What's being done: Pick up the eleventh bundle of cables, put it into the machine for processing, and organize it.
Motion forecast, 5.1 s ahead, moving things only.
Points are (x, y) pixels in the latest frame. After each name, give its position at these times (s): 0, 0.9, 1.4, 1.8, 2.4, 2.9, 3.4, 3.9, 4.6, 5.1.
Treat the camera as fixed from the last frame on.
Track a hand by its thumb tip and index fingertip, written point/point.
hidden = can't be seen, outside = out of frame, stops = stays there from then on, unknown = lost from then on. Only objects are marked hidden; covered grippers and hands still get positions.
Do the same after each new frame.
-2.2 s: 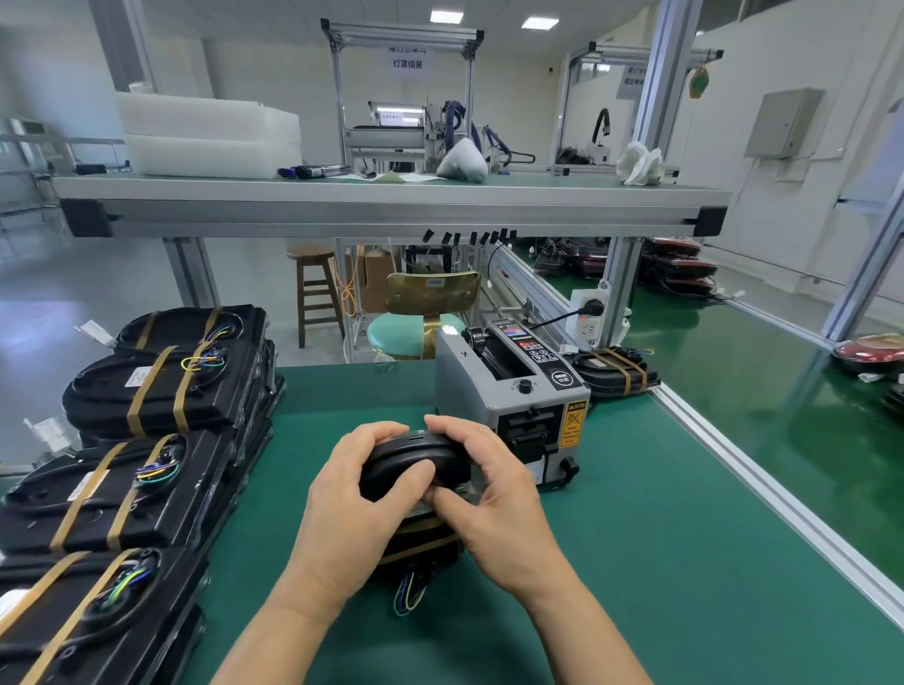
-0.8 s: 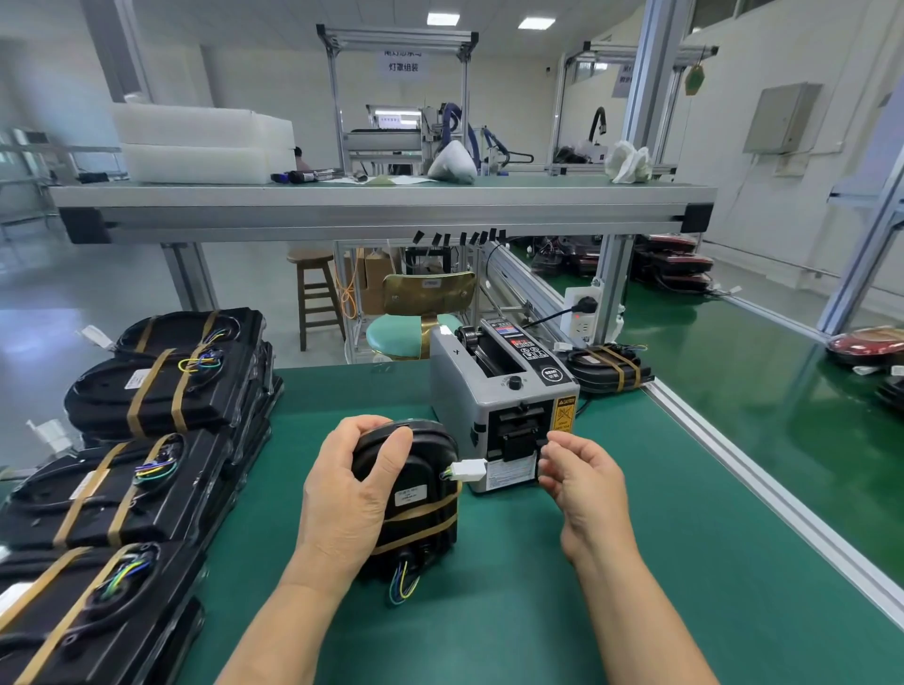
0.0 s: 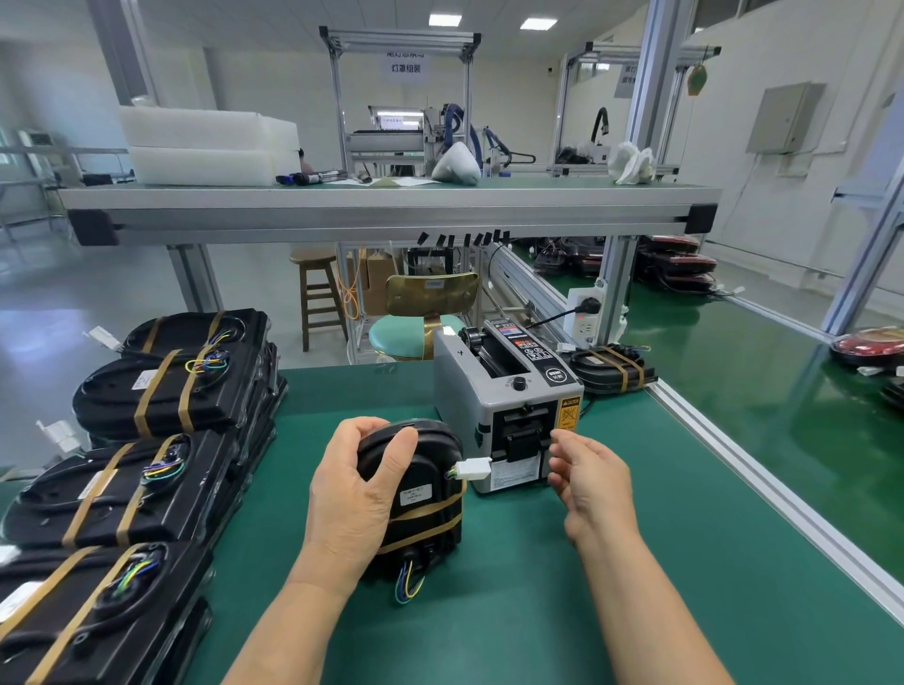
small piece of black tape: hidden hidden hidden hidden hidden (528, 439) (454, 420) (406, 428) (408, 431) hidden
left hand: (410, 436)/(398, 430) (411, 437)/(397, 439) (409, 435)/(395, 436) (409, 436)/(395, 437) (411, 437)/(397, 437) (408, 435)/(400, 439) (366, 436)/(398, 449) (371, 425)/(392, 453) (397, 422)/(396, 450) (397, 424)/(394, 447)
right hand: (553, 437)/(551, 435) (535, 427)/(534, 430) (521, 425)/(529, 423) (538, 424)/(534, 425) (531, 431)/(527, 439) (527, 441)/(537, 453) (464, 436)/(454, 431) (423, 443)/(407, 436) (427, 442)/(406, 441) (441, 450)/(435, 407)

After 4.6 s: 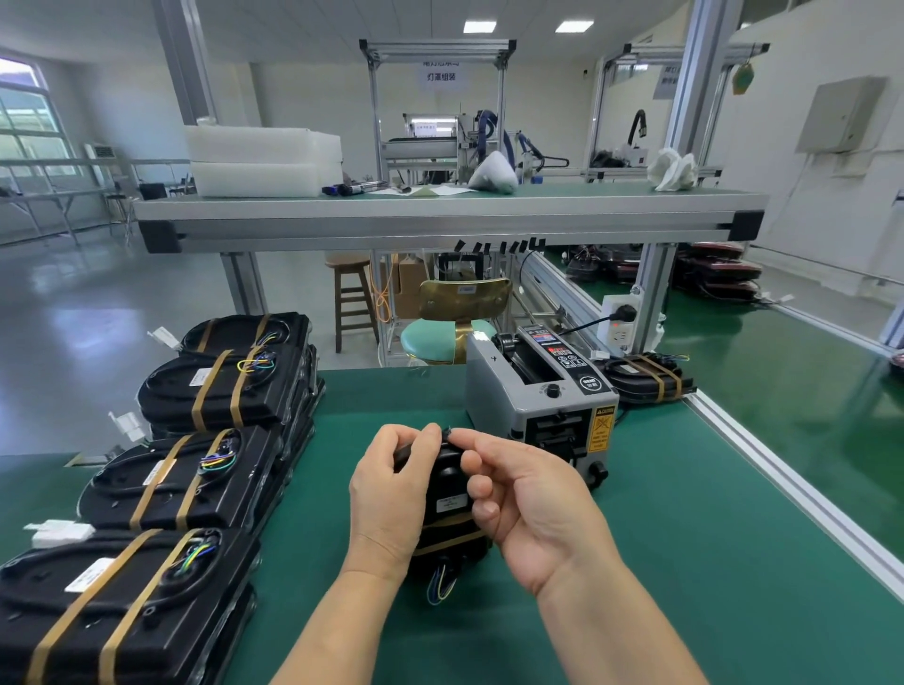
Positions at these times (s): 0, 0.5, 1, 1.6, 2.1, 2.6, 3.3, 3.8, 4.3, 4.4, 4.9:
black banded lamp unit with cable: (446, 508) (449, 509) (448, 505) (451, 516) (463, 476) (456, 483) (456, 484) (458, 490) (477, 512) (475, 514) (454, 517)
small piece of black tape: hidden hidden hidden hidden hidden hidden hidden hidden (568, 421) (534, 428) (445, 483)
left hand: (435, 425)/(432, 452) (434, 426)/(430, 449) (446, 418)/(433, 442) (500, 468)/(479, 434) (447, 482)/(448, 432) (424, 497)/(425, 442) (430, 504)/(427, 447) (420, 523)/(441, 460) (432, 556)/(456, 483) (431, 554)/(455, 486) (428, 555)/(450, 488)
right hand: (463, 446)/(443, 443) (476, 454)/(471, 411) (459, 472)/(475, 404) (461, 498)/(486, 415) (590, 464)/(589, 457) (573, 436)/(570, 442) (566, 434)/(563, 439) (565, 438)/(559, 438) (574, 423)/(571, 432) (538, 429)/(538, 441) (463, 490)/(449, 487)

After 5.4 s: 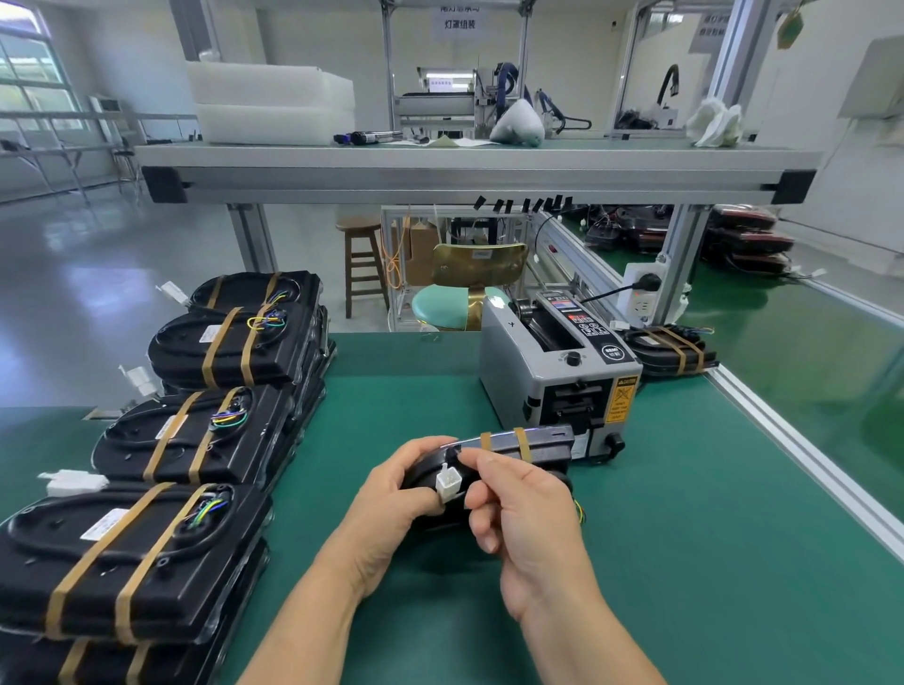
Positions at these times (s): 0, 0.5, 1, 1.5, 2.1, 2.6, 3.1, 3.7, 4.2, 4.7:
black banded lamp unit with cable: (469, 480) (467, 480) (466, 479) (467, 479) (494, 480) (491, 478) (504, 482) (497, 476) stops
left hand: (440, 514)/(466, 455) (429, 510)/(462, 455) (439, 430)/(467, 461) (451, 443)/(463, 459) (460, 447)/(461, 459) (454, 431)/(454, 459) (531, 461)/(515, 411) (522, 453)/(507, 414) stops
right hand: (472, 464)/(454, 462) (475, 462)/(455, 464) (478, 462)/(453, 460) (480, 465)/(456, 458) (539, 430)/(546, 415) (537, 428)/(547, 416) (558, 422)/(535, 425) (595, 407)/(591, 403) (580, 399)/(579, 405) (585, 405)/(580, 421)

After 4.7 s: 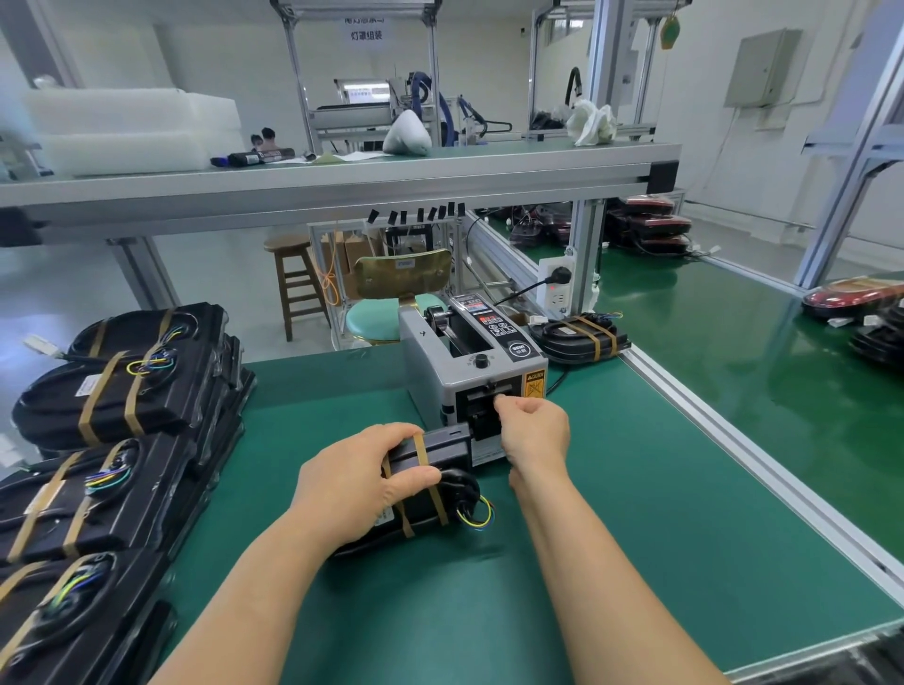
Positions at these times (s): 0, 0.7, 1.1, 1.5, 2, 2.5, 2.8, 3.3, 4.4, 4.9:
black banded lamp unit with cable: (410, 491) (419, 488) (421, 490) (419, 491) (417, 495) (421, 496) (423, 485) (419, 481) (344, 460) (181, 390)
left hand: (436, 463)/(422, 429) (442, 458)/(439, 408) (442, 466)/(440, 414) (441, 470)/(443, 411) (436, 470)/(454, 425) (439, 469)/(458, 426) (442, 470)/(427, 433) (412, 472)/(413, 420) (296, 429)/(259, 429) (85, 320)/(58, 350)
right hand: (500, 403)/(498, 419) (473, 424)/(475, 432) (457, 426)/(458, 436) (454, 427)/(454, 437) (459, 428)/(458, 441) (454, 407)/(462, 417) (469, 418)/(458, 414) (452, 413)/(455, 428) (366, 497)/(388, 440) (224, 420)/(264, 378)

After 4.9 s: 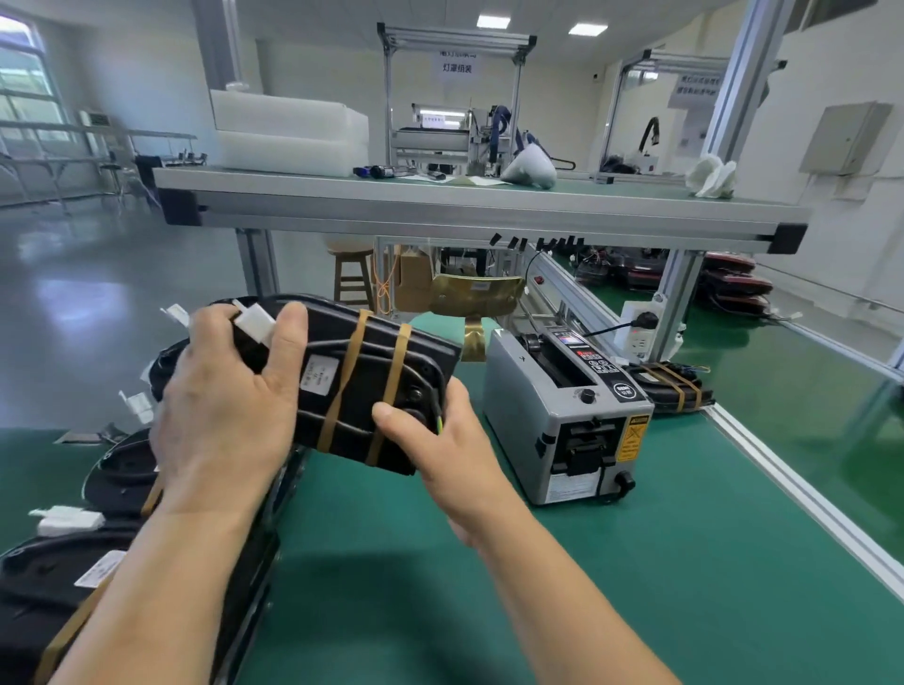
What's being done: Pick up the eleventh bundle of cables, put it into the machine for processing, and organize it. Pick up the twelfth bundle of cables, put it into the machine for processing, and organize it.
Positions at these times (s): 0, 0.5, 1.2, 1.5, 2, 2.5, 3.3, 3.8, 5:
black banded lamp unit with cable: (339, 381) (217, 321) (212, 407) (222, 431) (238, 439) (231, 445) (241, 449) (243, 443) (171, 440)
left hand: (289, 305)/(242, 327) (89, 318)/(112, 324) (72, 386)/(107, 405) (126, 413)/(97, 423) (202, 388)/(173, 364) (199, 390)/(183, 368) (201, 400)/(227, 378) (213, 371)/(245, 395) (494, 470)/(479, 465)
right hand: (375, 416)/(399, 381) (239, 277)/(292, 312) (212, 355)/(299, 365) (210, 360)/(302, 370) (232, 378)/(267, 345) (204, 409)/(268, 355) (193, 459)/(270, 383) (223, 449)/(280, 391) (565, 427)/(545, 402)

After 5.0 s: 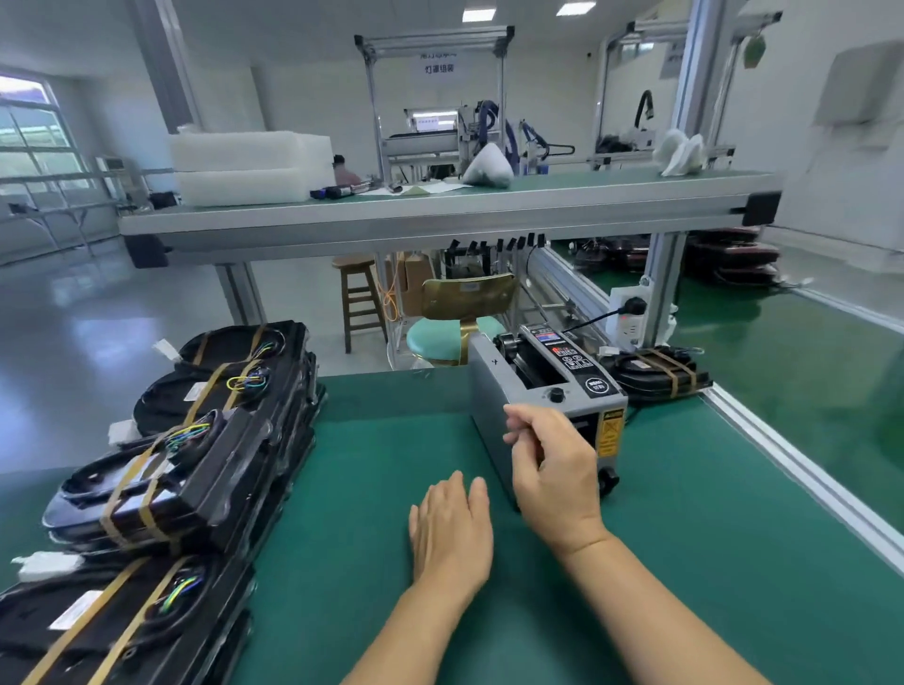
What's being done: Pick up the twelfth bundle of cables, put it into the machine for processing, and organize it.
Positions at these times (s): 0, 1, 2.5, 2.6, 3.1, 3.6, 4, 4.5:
black and red banded lamp unit with cable: (658, 374) (658, 374) (669, 413) (669, 418) (688, 426) (684, 419) (689, 425) (701, 510)
left hand: (471, 478)/(461, 472) (558, 494)/(483, 447) (558, 501)/(487, 445) (551, 504)/(488, 450) (532, 545)/(488, 488) (530, 547)/(490, 491) (529, 546)/(490, 492) (515, 535)/(489, 494)
right hand: (531, 430)/(509, 407) (649, 390)/(676, 370) (625, 429)/(651, 414) (630, 445)/(652, 423) (661, 467)/(669, 465) (653, 435)/(662, 439) (684, 440)/(692, 443) (713, 519)/(717, 531)

